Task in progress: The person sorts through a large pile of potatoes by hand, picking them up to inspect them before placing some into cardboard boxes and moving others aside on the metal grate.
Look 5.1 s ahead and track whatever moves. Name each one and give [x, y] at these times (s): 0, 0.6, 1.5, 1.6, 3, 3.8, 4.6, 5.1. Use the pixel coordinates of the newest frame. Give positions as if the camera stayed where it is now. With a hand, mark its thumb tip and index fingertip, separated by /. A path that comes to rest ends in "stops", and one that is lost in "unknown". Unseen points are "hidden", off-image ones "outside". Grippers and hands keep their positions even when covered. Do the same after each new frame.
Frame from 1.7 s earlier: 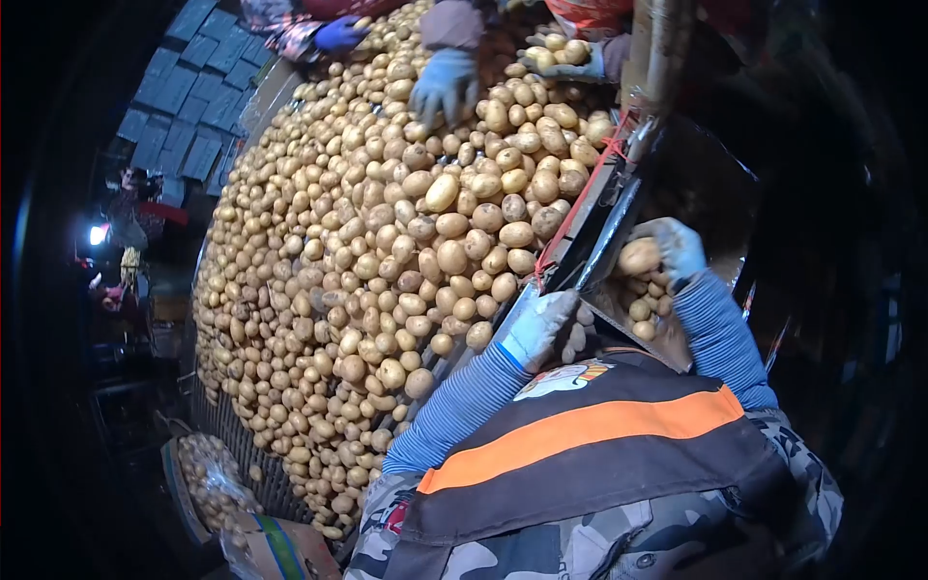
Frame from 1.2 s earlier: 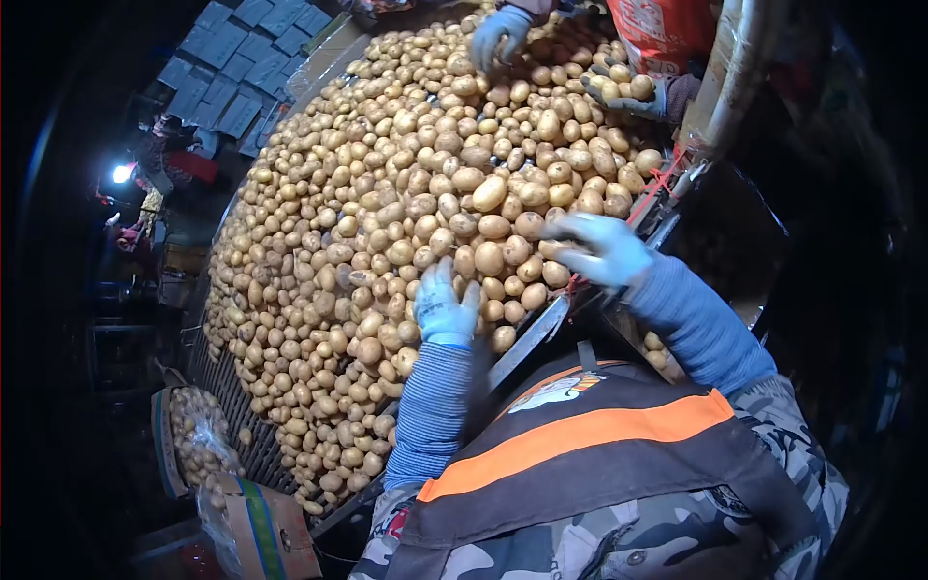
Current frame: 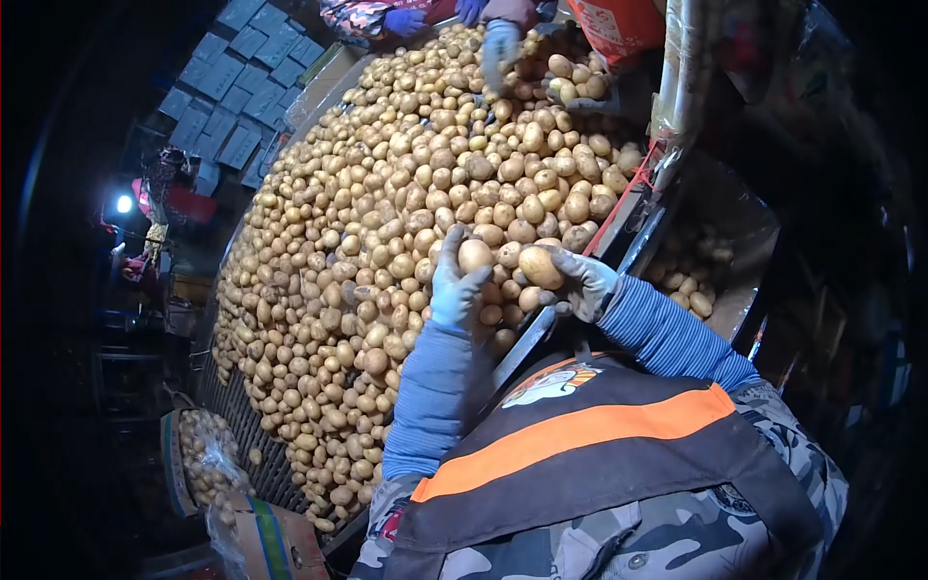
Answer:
long oval potato: [541, 267] [454, 295] [454, 295] [454, 295] [479, 323] hidden hidden hidden
round yellow potato: [474, 257] [469, 347] [462, 332] [459, 331] [534, 351] [451, 338] hidden hidden
left hand: [491, 272]/[464, 228] [455, 334]/[452, 327] [432, 334]/[435, 315] [429, 333]/[432, 316] [426, 318]/[467, 297] [411, 415]/[365, 392] [415, 241]/[361, 236] [355, 232]/[320, 221]
right hand: [559, 244]/[524, 259] [482, 336]/[472, 327] [488, 296]/[454, 309] [486, 294]/[449, 309] [520, 310]/[504, 322] [455, 353]/[437, 321] [443, 311]/[434, 306] [436, 199]/[422, 198]

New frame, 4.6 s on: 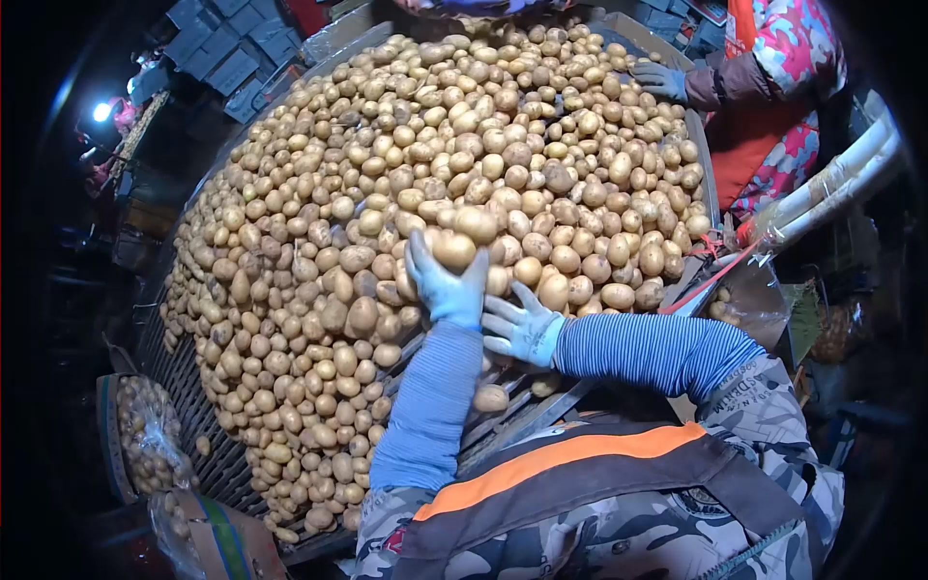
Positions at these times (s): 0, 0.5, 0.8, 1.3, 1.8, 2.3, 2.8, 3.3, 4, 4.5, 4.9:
handful of small potatoes: hidden hidden hidden hidden hidden hidden hidden hidden [520, 414] [502, 415] [504, 393]
left hand: [487, 252]/[417, 226] [411, 220]/[361, 189] [373, 357]/[331, 330] [415, 253]/[375, 229] [577, 238]/[538, 176] [394, 373]/[359, 342] [458, 279]/[430, 235] [443, 371]/[428, 364] [356, 358]/[351, 336] [434, 413]/[432, 389] [422, 422]/[421, 407]
right hand: [501, 342]/[491, 334] [511, 202]/[495, 196] [514, 124]/[497, 103] [502, 401]/[483, 390] [491, 319]/[477, 312] [561, 183]/[549, 149] [515, 373]/[501, 354] [515, 373]/[505, 363] [505, 406]/[489, 386] [499, 380]/[474, 388] [464, 468]/[446, 458]

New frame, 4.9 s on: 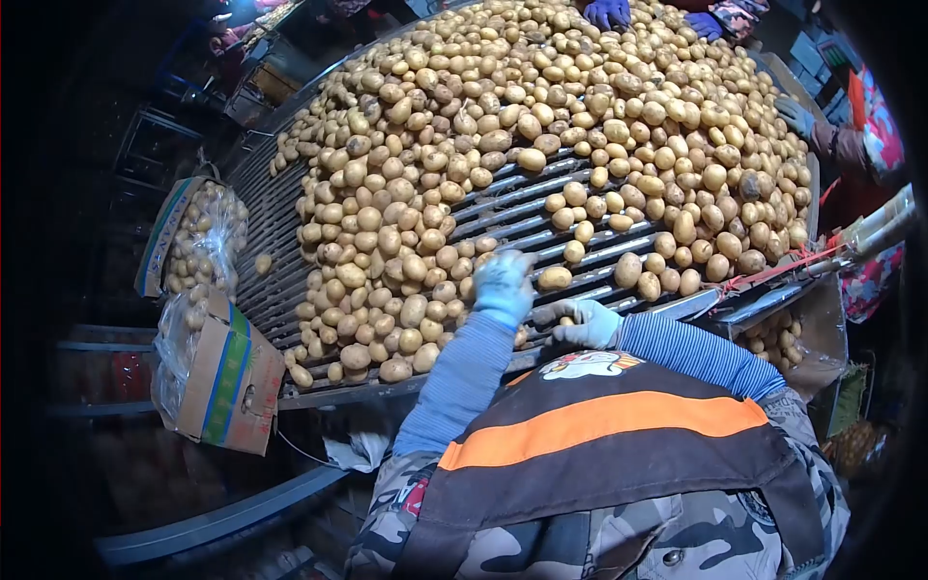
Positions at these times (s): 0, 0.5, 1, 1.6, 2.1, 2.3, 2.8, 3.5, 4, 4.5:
handful of small potatoes: [616, 279] [631, 249] [629, 265] [625, 287] [633, 261] [635, 263] [642, 253] [644, 252] stops
left hand: [526, 281]/[533, 265] [535, 289]/[528, 266] [509, 295]/[512, 282] [554, 284]/[543, 264] [579, 234]/[585, 212] [579, 216]/[583, 197] [641, 244]/[643, 208] [603, 173]/[600, 154] [557, 109]/[545, 88] [569, 121]/[564, 98]
right hand: [555, 332]/[538, 321] [636, 205]/[617, 215] [615, 327]/[598, 315] [620, 261]/[595, 262] [652, 237]/[626, 229] [654, 237]/[622, 232] [664, 235]/[632, 221] [666, 232]/[629, 223] [675, 234]/[627, 225] [666, 229]/[624, 222]

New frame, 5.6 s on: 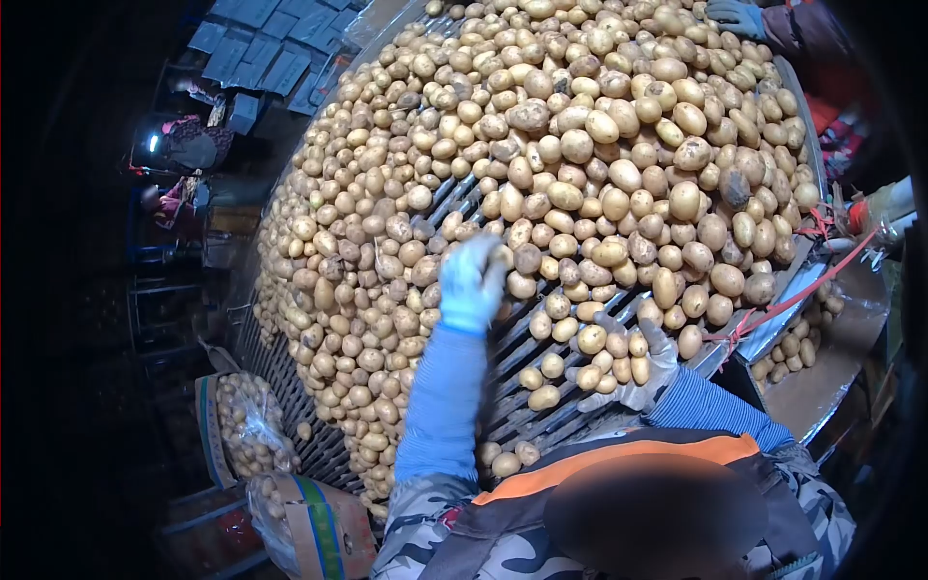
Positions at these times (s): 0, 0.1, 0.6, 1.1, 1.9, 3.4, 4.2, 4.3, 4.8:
handful of small potatoes: [612, 357] [612, 358] [608, 363] [608, 364] [605, 364] [894, 384] hidden hidden hidden
left hand: [501, 260]/[498, 241] [458, 220]/[451, 201] [465, 229]/[455, 222] [429, 213]/[405, 191] [438, 304]/[421, 296] [486, 330]/[458, 302] [669, 252]/[633, 214] [681, 282]/[651, 236] [440, 433]/[405, 428]

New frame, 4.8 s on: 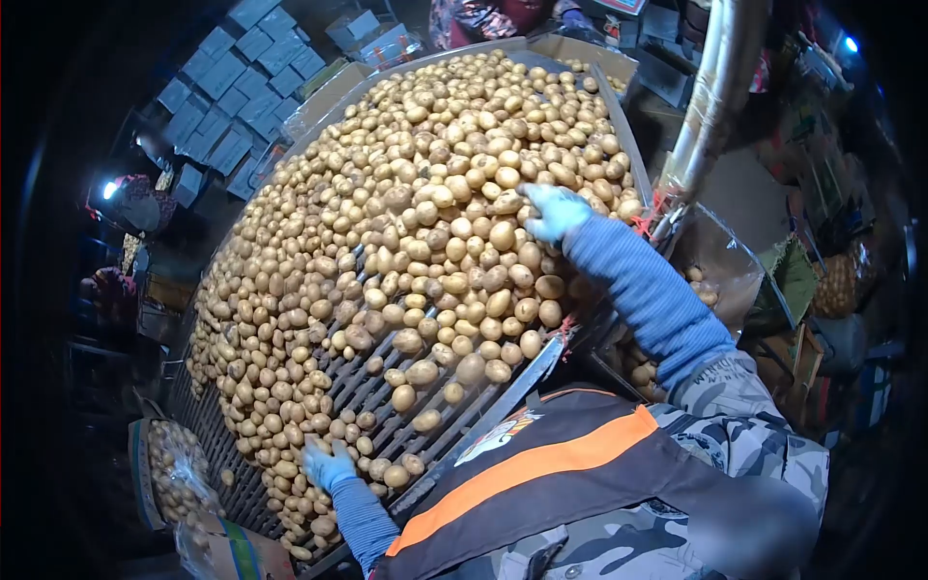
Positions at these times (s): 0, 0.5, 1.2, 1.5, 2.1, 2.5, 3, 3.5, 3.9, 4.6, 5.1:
pair of small potatoes: hidden hidden hidden hidden hidden hidden hidden hidden [399, 428] [369, 449] [366, 447]
left hand: [337, 440]/[309, 439] [349, 423]/[318, 424] [286, 508]/[291, 513] [328, 479]/[312, 480] [360, 433]/[345, 410] [350, 431]/[328, 412] [352, 446]/[343, 436] [281, 452]/[267, 442] [300, 444]/[279, 428] [325, 432]/[306, 419] [288, 513]/[283, 514]
right hand: [527, 223]/[521, 193] [440, 315]/[417, 277] [407, 467]/[373, 468] [398, 433]/[374, 426] [463, 301]/[446, 287] [367, 410]/[350, 391] [374, 428]/[369, 414] [381, 403]/[376, 398] [376, 402]/[370, 404] [350, 425]/[344, 434] [354, 424]/[343, 434]

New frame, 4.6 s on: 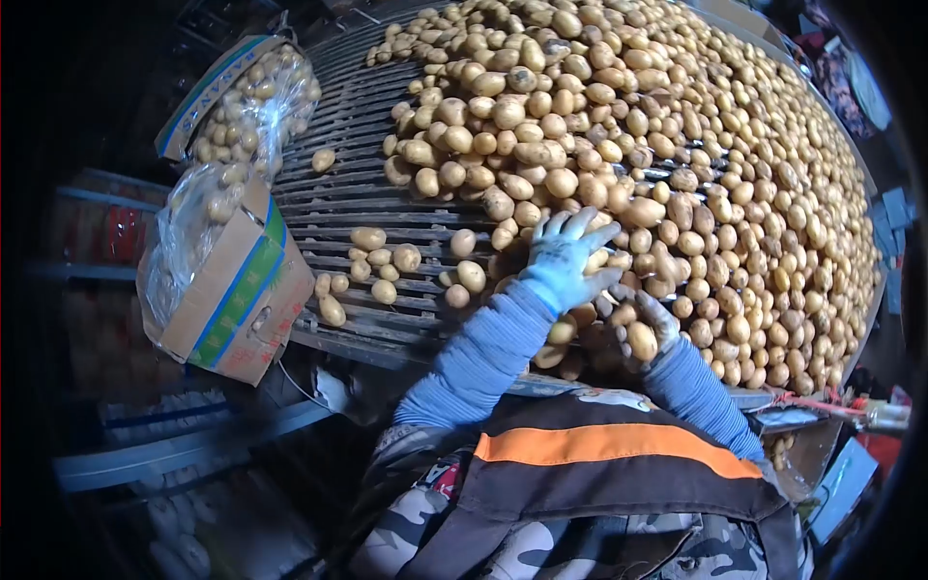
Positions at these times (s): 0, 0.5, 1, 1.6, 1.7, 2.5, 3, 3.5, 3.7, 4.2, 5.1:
pair of small potatoes: [634, 332] [637, 330] [646, 324] [701, 372] [721, 399] [693, 552] [650, 565] hidden hidden hidden hidden
round brownish potato: hidden hidden [395, 222] [518, 251] [594, 261] [748, 462] [718, 521] [724, 517] [706, 509] [700, 520] [719, 531]
left hand: [597, 261]/[587, 223] [375, 265]/[361, 256] [408, 242]/[394, 221] [529, 254]/[522, 222] [600, 260]/[599, 229] [770, 443]/[760, 454] [734, 515]/[728, 515] [736, 515]/[731, 510] [732, 511]/[732, 500] [713, 399]/[732, 374] [714, 391]/[727, 369]
right hand: [646, 292]/[616, 286] [647, 295]/[619, 286] [663, 279]/[625, 276] [743, 360]/[715, 328] [755, 390]/[738, 356] [700, 566]/[713, 548] [665, 565]/[667, 551] [690, 554]/[698, 540] [707, 517]/[714, 496] [716, 523]/[712, 506] [728, 552]/[733, 524]

